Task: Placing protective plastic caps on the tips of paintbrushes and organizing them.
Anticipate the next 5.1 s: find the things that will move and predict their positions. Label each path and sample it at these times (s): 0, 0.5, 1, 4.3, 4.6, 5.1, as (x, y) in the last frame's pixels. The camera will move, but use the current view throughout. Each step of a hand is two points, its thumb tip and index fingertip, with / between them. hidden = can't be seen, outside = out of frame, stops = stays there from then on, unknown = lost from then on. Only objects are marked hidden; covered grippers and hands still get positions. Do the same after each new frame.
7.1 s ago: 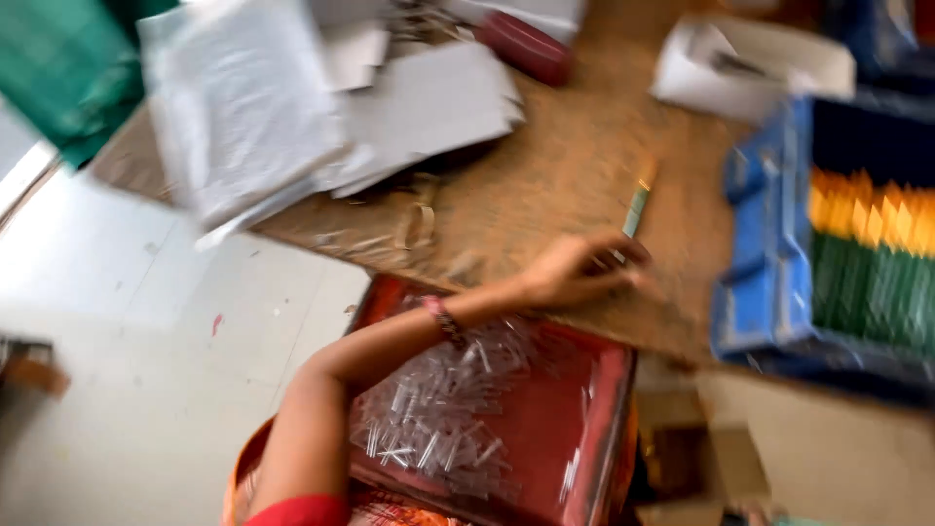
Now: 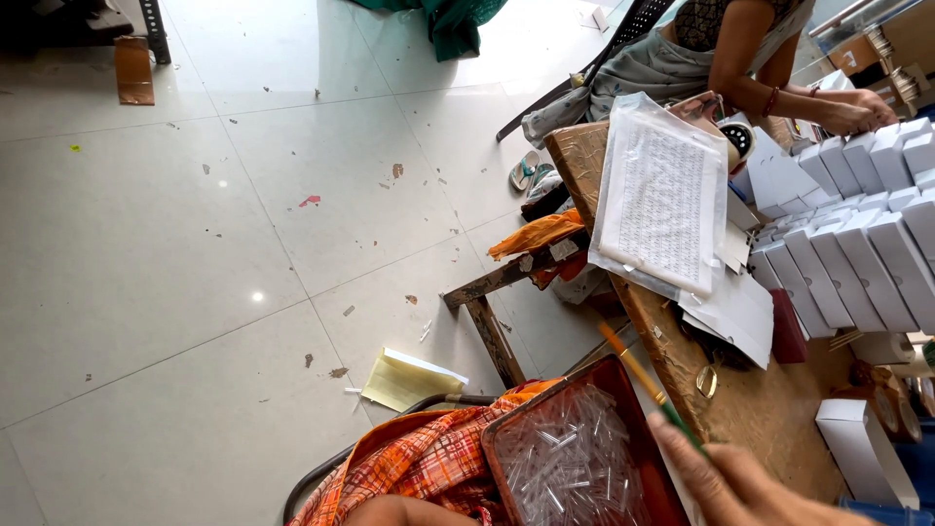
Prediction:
green paintbrush with orange tip: (665, 406) (688, 430) (724, 468) outside outside outside

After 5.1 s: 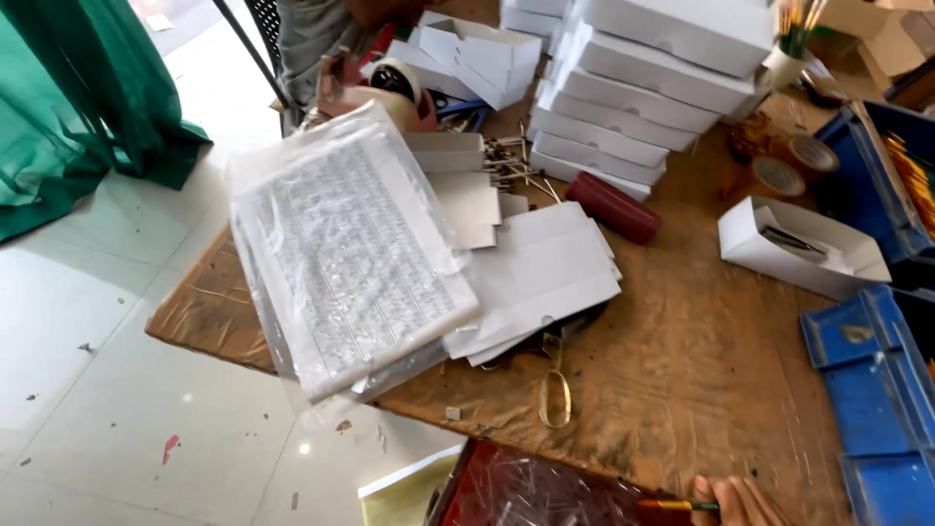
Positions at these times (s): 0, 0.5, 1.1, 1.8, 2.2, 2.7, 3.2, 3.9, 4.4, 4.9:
green paintbrush with orange tip: (698, 506) outside outside outside outside outside outside outside hidden hidden
right hand: (709, 474)/(723, 492) outside outside outside outside outside outside outside outside outside

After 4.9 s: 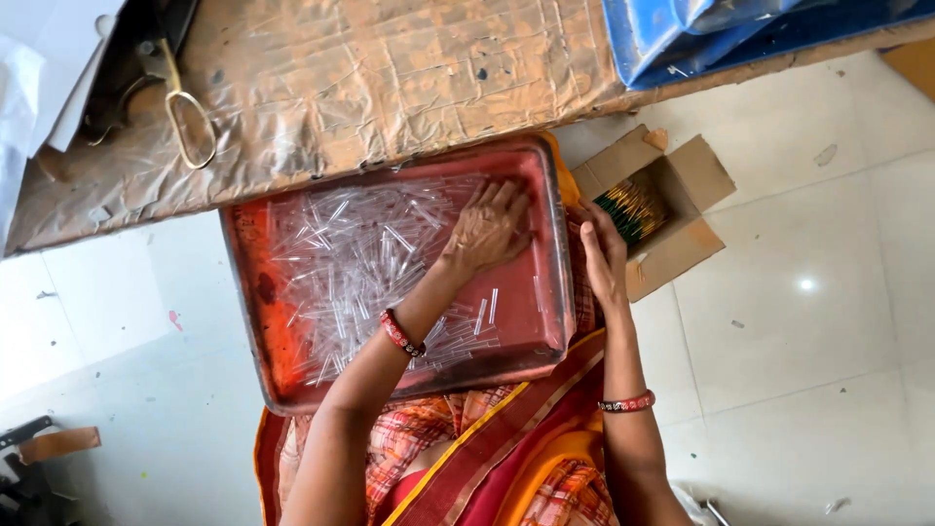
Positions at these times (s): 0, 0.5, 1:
left hand: (530, 236)/(525, 200) (511, 348)/(525, 317) (511, 346)/(515, 331)
right hand: (585, 222)/(585, 201) (551, 253)/(557, 214) (409, 300)/(414, 218)

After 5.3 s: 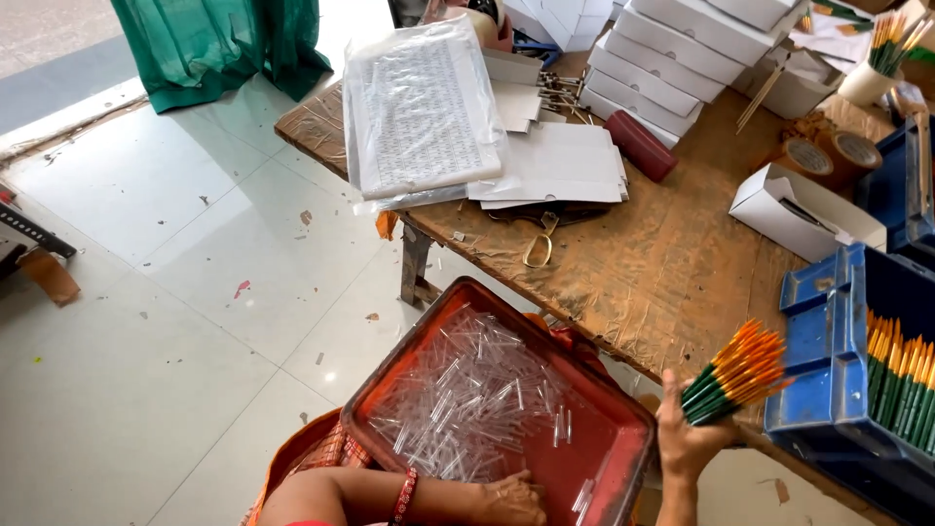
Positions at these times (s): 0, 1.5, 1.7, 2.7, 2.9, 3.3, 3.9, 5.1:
bunch of green paintbrushes: (729, 380) (581, 484) (579, 491) outside outside (648, 523) (653, 515) outside
green paintbrush with orange tip: hidden hidden hidden outside (726, 524) (683, 484) (692, 484) (637, 478)
right hand: (669, 374)/(674, 392) (525, 506)/(536, 507) (525, 508)/(533, 507) outside outside (626, 511)/(621, 503) (628, 505)/(630, 494) outside

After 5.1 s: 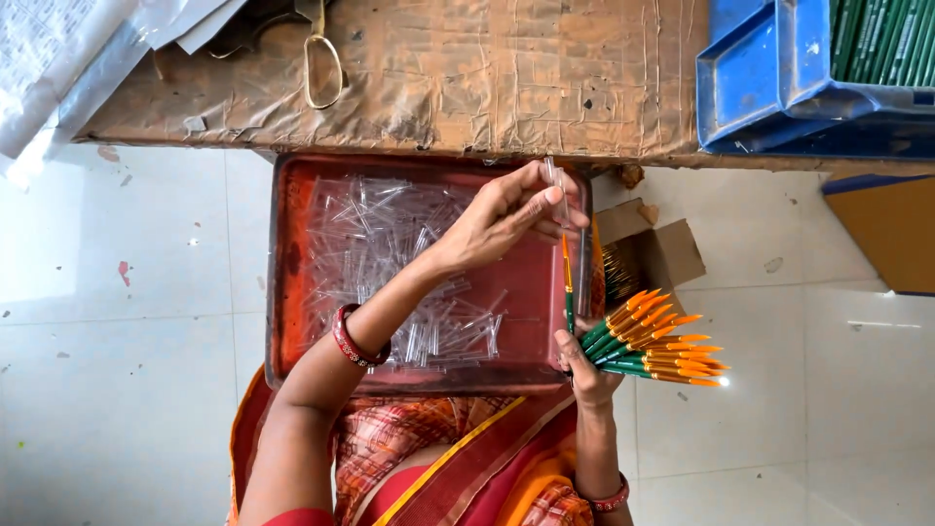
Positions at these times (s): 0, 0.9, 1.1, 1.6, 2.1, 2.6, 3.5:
bunch of green paintbrushes: (640, 345) (630, 310) (628, 315) (628, 329) (576, 292) (640, 302) (572, 303)
green paintbrush with orange tip: (568, 295) (546, 299) stops
clear plastic cap: (554, 181) (556, 251) (556, 251) hidden hidden hidden hidden
green paintbrush with orange tip: hidden hidden hidden (573, 299) (547, 263) (549, 278) (549, 278)
clear plastic cap: hidden hidden hidden (564, 201) (549, 217) (558, 215) (558, 215)
green paintbrush with orange tip: hidden hidden hidden hidden hidden (596, 283) (555, 276)
left hand: (554, 190)/(573, 195) (551, 256)/(542, 244) (554, 253)/(551, 245) (561, 210)/(582, 214) (557, 234)/(551, 240) (538, 245)/(531, 241) (556, 259)/(549, 259)
right hand: (564, 334)/(578, 319) (586, 312)/(596, 312) (577, 320)/(587, 307) (576, 323)/(605, 296) (569, 303)/(583, 314) (588, 304)/(594, 294) (562, 309)/(576, 320)

